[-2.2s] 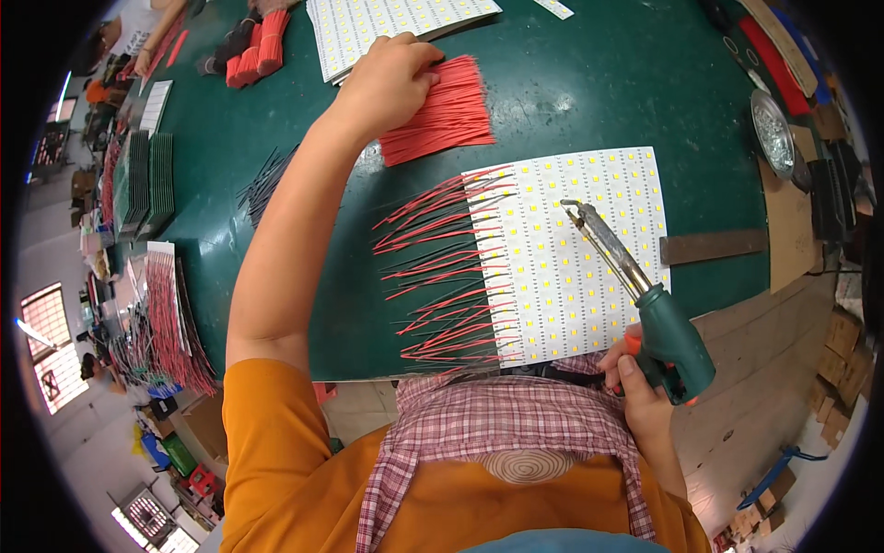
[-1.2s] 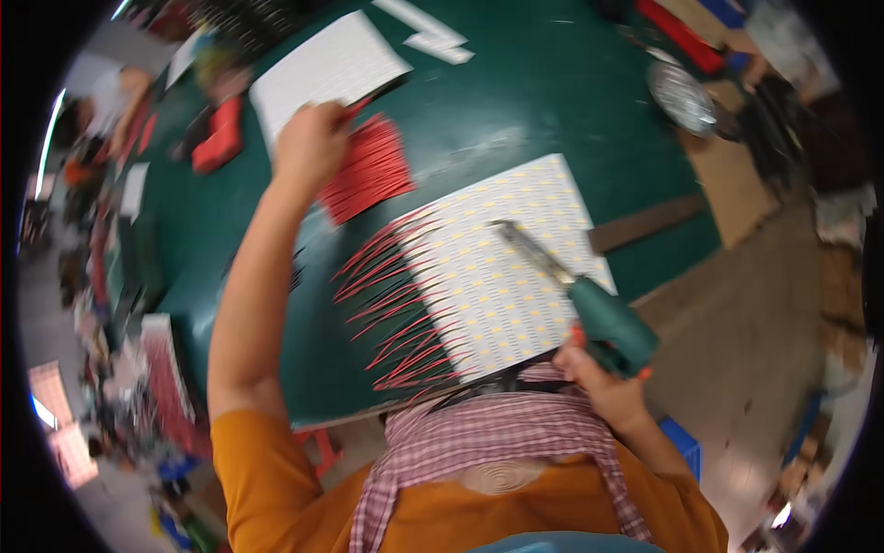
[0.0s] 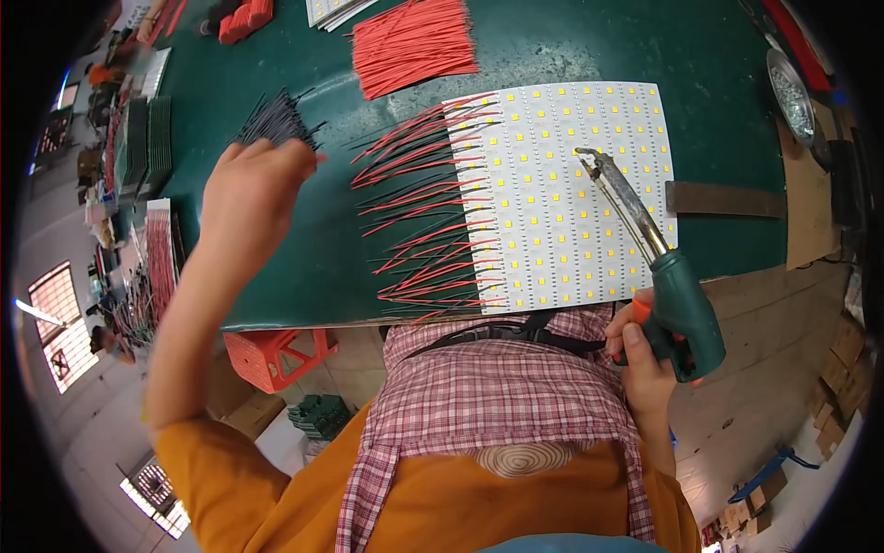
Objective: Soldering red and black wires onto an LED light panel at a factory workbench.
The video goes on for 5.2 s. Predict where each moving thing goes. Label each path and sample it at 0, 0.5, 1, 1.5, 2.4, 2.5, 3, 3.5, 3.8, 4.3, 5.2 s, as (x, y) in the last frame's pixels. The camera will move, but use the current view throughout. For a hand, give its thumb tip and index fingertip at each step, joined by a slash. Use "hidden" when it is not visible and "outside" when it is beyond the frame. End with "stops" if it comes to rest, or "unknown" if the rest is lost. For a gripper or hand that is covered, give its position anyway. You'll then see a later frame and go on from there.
green soldering gun: (671, 274) (667, 265) (656, 267) (662, 257) (638, 284) (636, 286) (640, 273) (656, 277) (642, 293) (648, 291) (635, 311)
small bunch of red wires: (313, 125) (298, 211) (275, 208) (271, 196) (509, 159) (508, 159) (512, 156) (502, 153) (513, 170) (516, 172) (519, 193)
left hand: (292, 182)/(298, 169) (285, 206)/(288, 190) (252, 208)/(260, 185) (246, 188)/(241, 165) (491, 170)/(500, 152) (491, 169)/(498, 154) (493, 165)/(497, 156) (476, 166)/(486, 149) (491, 188)/(501, 168) (495, 185)/(503, 169) (495, 204)/(507, 184)
right hand: (624, 325)/(635, 289) (621, 322)/(634, 282) (608, 325)/(617, 284) (613, 318)/(623, 274) (592, 337)/(591, 320) (591, 342)/(588, 323) (592, 329)/(590, 325) (604, 338)/(616, 293) (594, 341)/(594, 333) (594, 346)/(592, 334) (594, 353)/(596, 339)

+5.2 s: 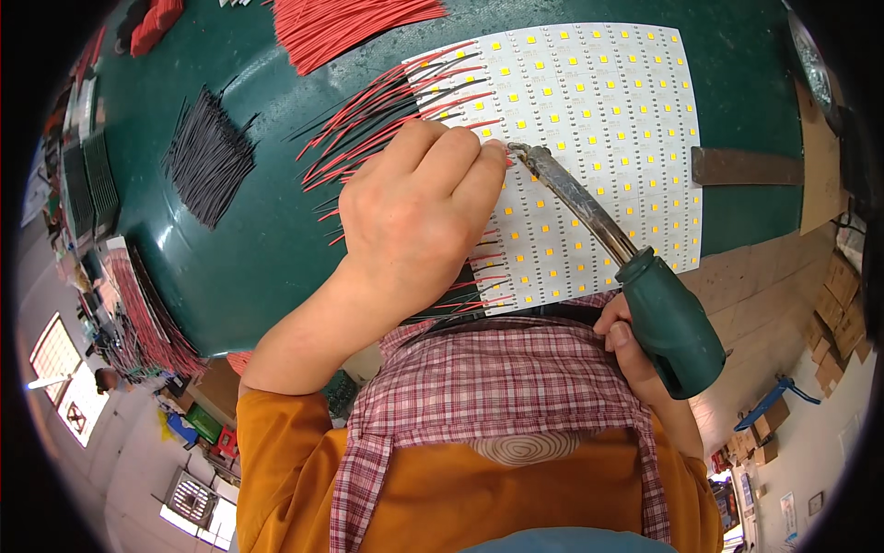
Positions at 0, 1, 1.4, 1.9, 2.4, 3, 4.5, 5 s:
green soldering gun: (644, 276) (641, 286) (648, 282) (655, 279) (642, 298) (650, 302) (635, 307) (646, 308)
small bunch of red wires: (507, 160) (510, 180) (509, 178) (509, 171) (512, 197) (507, 199) (520, 218) (514, 215)
left hand: (478, 176)/(491, 152) (480, 196)/(497, 171) (480, 194)/(495, 170) (482, 181)/(490, 167) (490, 207)/(498, 188) (485, 210)/(492, 194) (496, 224)/(505, 208) (483, 228)/(496, 209)
right hand: (603, 324)/(605, 309) (596, 336)/(611, 293) (602, 332)/(602, 323) (608, 327)/(603, 320) (596, 335)/(607, 311) (606, 338)/(607, 323) (602, 342)/(603, 336) (606, 350)/(608, 318)

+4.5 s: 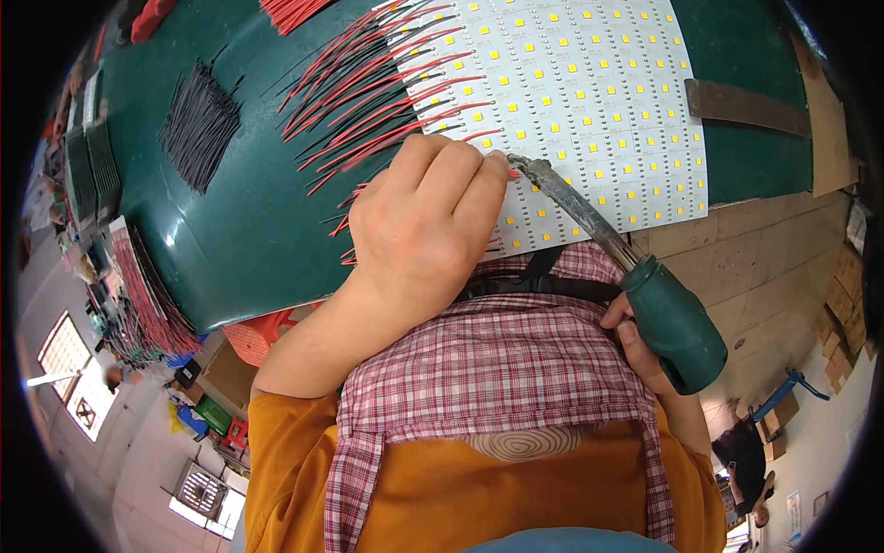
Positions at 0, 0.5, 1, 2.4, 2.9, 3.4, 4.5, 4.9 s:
green soldering gun: (648, 282) (659, 281) (652, 291) (653, 294) (654, 296) (660, 284) (645, 297) (667, 292)
small bunch of red wires: (511, 173) (504, 169) (508, 180) (511, 192) (503, 195) (507, 187) (512, 203) (513, 203)
left hand: (486, 181)/(493, 161) (471, 185)/(483, 161) (481, 203)/(493, 182) (486, 208)/(496, 196) (478, 213)/(493, 193) (483, 204)/(497, 186) (479, 219)/(500, 210) (478, 222)/(501, 208)
right hand: (611, 321)/(613, 315) (616, 329)/(618, 293) (610, 327)/(619, 307) (613, 331)/(619, 311) (608, 329)/(615, 307) (609, 324)/(612, 306) (611, 329)/(621, 313) (619, 326)/(624, 306)

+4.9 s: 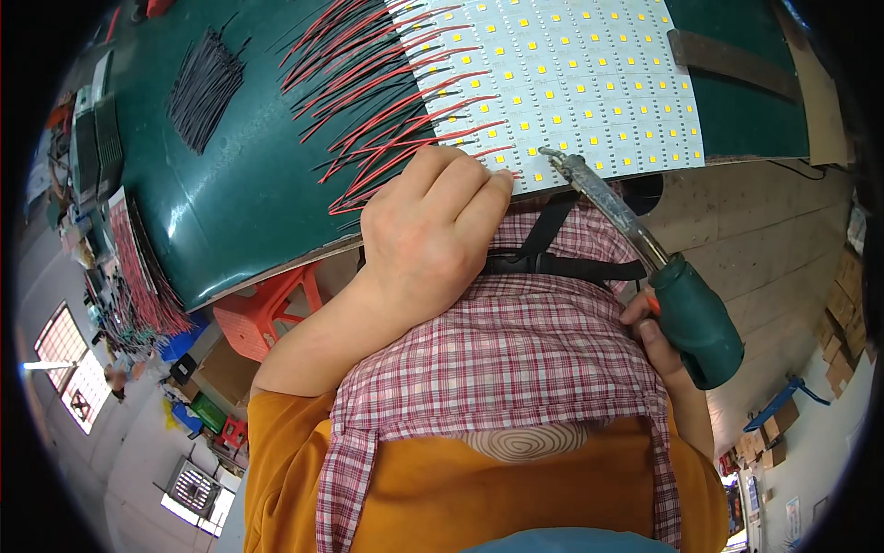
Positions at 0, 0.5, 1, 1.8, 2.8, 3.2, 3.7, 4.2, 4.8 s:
green soldering gun: (675, 281) (675, 251) (668, 221) (675, 197) (673, 202) (679, 198) (691, 181) (728, 114) (676, 223)
small bunch of red wires: (514, 174) (408, 133) outside hidden hidden hidden hidden hidden hidden
small bunch of black wires: hidden hidden hidden (228, 64) (181, 140) (200, 139) (234, 138) (239, 97) (495, 71)
left hand: (478, 195)/(501, 178) (371, 138)/(386, 114) outside (222, 68)/(224, 64) (230, 156)/(227, 157) (240, 133)/(241, 129) (213, 142)/(206, 126) (276, 46)/(293, 8) (460, 96)/(480, 57)
right hand: (625, 317)/(630, 295) (629, 304)/(633, 271) (631, 275)/(636, 236) (637, 254)/(641, 211) (632, 258)/(635, 216) (635, 259)/(635, 214) (642, 246)/(638, 202) (669, 201)/(666, 152) (622, 276)/(620, 266)

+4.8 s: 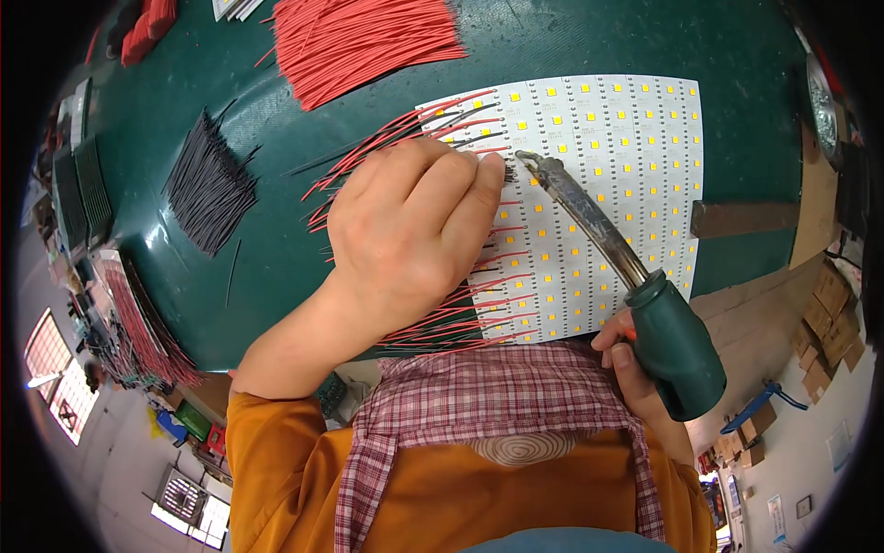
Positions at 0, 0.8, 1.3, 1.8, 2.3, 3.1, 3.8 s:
green soldering gun: (653, 297) (670, 289) (648, 290) (645, 289) (658, 282) (662, 267) (638, 280)
small bunch of black wires: (507, 170) (503, 162) (504, 170) (509, 165) (507, 156) (500, 147) (507, 168)
left hand: (470, 191)/(495, 156) (469, 185)/(489, 150) (464, 190)/(489, 160) (474, 183)/(489, 155) (472, 176)/(489, 150) (466, 166)/(484, 143) (473, 190)/(489, 162)
right hand: (602, 343)/(601, 333) (606, 341)/(610, 310) (601, 336)/(609, 306) (605, 336)/(611, 308) (607, 336)/(609, 310) (607, 325)/(605, 306) (597, 329)/(602, 298)

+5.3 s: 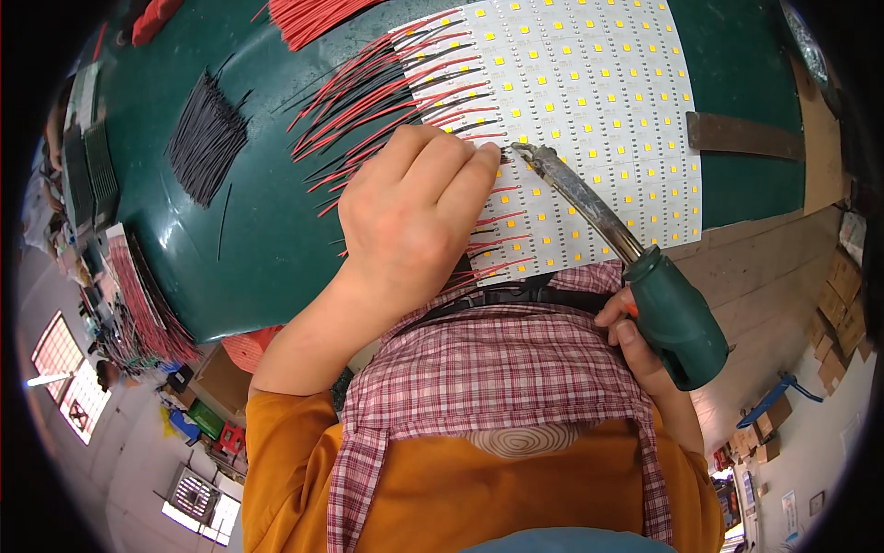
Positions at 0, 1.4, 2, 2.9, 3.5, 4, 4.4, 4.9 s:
green soldering gun: (651, 274) (648, 284) (653, 291) (655, 288) (642, 298) (650, 287) (643, 295) (642, 297)
small bunch of black wires: (503, 158) (506, 171) (496, 178) (506, 177) (505, 189) (499, 182) (502, 191) (504, 194)
left hand: (468, 184)/(486, 152) (472, 194)/(488, 165) (468, 200)/(483, 171) (474, 192)/(488, 169) (477, 208)/(491, 189) (473, 196)/(484, 182) (475, 214)/(488, 195) (477, 210)/(490, 195)

